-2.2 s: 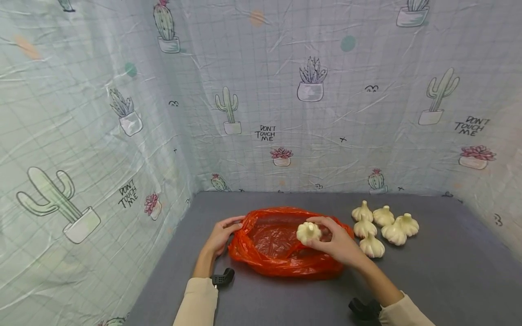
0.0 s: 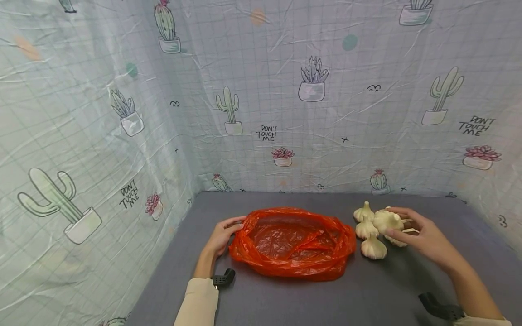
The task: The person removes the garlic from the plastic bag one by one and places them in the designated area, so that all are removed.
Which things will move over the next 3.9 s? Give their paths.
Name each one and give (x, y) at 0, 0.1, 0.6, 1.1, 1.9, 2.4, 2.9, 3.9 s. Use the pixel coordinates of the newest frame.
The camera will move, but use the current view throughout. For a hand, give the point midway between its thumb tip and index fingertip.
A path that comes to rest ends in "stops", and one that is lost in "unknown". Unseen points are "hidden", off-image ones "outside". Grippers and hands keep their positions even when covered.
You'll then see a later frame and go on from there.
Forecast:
white garlic bulb: (389, 223) (393, 222) (409, 225) (421, 233) (423, 245) stops
right hand: (387, 219) (392, 219) (407, 221) (417, 229) (422, 241) (421, 242) (421, 242) (436, 221)

